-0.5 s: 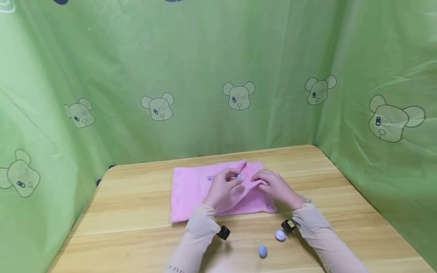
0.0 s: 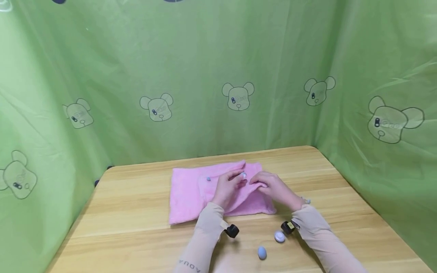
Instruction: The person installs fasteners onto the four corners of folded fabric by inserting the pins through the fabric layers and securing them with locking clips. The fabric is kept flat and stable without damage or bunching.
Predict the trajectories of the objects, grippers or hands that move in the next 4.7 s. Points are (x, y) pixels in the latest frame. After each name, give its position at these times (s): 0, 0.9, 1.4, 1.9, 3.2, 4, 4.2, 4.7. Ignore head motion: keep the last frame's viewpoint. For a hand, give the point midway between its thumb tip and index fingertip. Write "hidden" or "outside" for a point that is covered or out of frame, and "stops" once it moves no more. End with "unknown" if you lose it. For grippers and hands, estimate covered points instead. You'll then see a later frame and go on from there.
blue round locking clip: (243, 175) (247, 177) (248, 179) (249, 179) (222, 174) stops
left hand: (254, 172) (258, 175) (259, 177) (263, 182) (222, 177) (245, 188) (253, 198) (270, 211)
right hand: (262, 184) (262, 184) (262, 184) (263, 183) (281, 166) (308, 181) (311, 188) (316, 200)

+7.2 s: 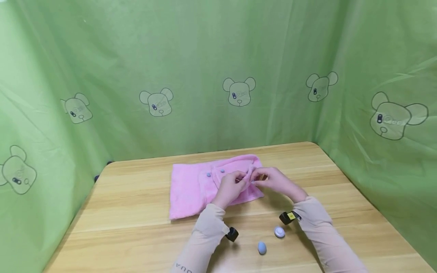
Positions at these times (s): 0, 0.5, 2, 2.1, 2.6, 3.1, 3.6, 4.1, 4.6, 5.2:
blue round locking clip: (262, 247) (262, 247) (262, 247) (262, 247) (262, 247) (262, 247) (262, 247) (262, 247) (264, 249) (257, 225)
left hand: (260, 176) (258, 177) (259, 178) (260, 179) (261, 180) (262, 182) (258, 184) (274, 235) (273, 254) (271, 229)

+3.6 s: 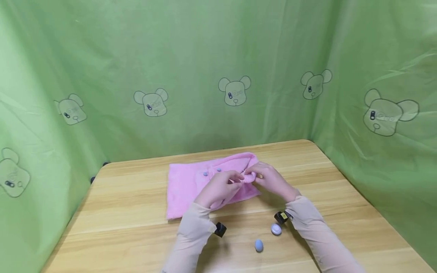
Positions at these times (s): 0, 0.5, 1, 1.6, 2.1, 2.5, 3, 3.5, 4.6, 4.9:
blue round locking clip: (259, 245) (259, 245) (260, 246) (253, 223) (239, 175) (232, 165) (239, 169) (240, 170) (243, 171) (244, 172)
left hand: (253, 183) (270, 233) (269, 252) (267, 226) (252, 174) (243, 162) (249, 167) (249, 167) (253, 170) (255, 171)

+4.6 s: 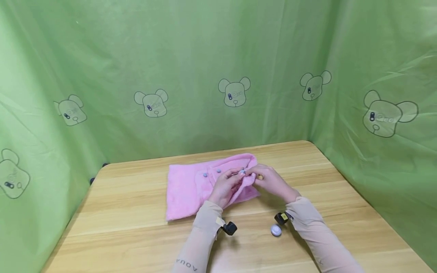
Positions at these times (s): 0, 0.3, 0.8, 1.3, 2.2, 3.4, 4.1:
blue round locking clip: (242, 172) (244, 172) (243, 173) (226, 166) (221, 171) stops
small fastener pin: hidden hidden hidden hidden (296, 192) (294, 194) (275, 187)
left hand: (253, 171) (255, 172) (256, 173) (231, 171) (216, 161) unknown
right hand: (257, 176) (258, 176) (259, 176) (270, 163) (306, 176) (303, 195) (284, 187)

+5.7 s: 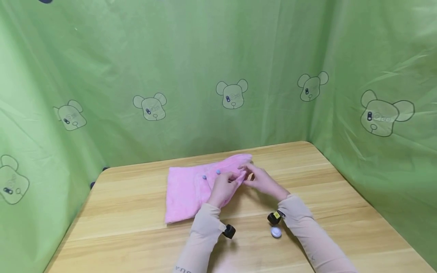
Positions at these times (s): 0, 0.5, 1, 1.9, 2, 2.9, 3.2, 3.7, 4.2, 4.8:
pale blue round locking clip: (276, 232) (276, 232) (276, 232) (276, 230) (276, 230) (256, 209) (243, 194) (229, 183) (230, 179) (234, 174)
left hand: (252, 178) (253, 180) (245, 178) (287, 235) (288, 233) (266, 210) (254, 195) (240, 185) (242, 179) (245, 172)

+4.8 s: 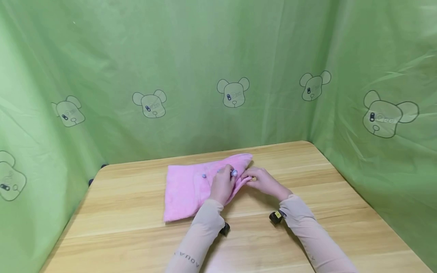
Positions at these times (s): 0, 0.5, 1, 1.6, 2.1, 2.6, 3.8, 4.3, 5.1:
pale blue round locking clip: (234, 173) (237, 174) (237, 175) (237, 176) (238, 177) (238, 178) (243, 185) (246, 189) (246, 189)
left hand: (245, 171) (247, 173) (248, 174) (247, 175) (248, 177) (239, 173) (179, 179) (178, 186) (180, 187)
right hand: (251, 180) (251, 180) (251, 181) (251, 181) (251, 180) (251, 180) (257, 188) (263, 192) (220, 163)

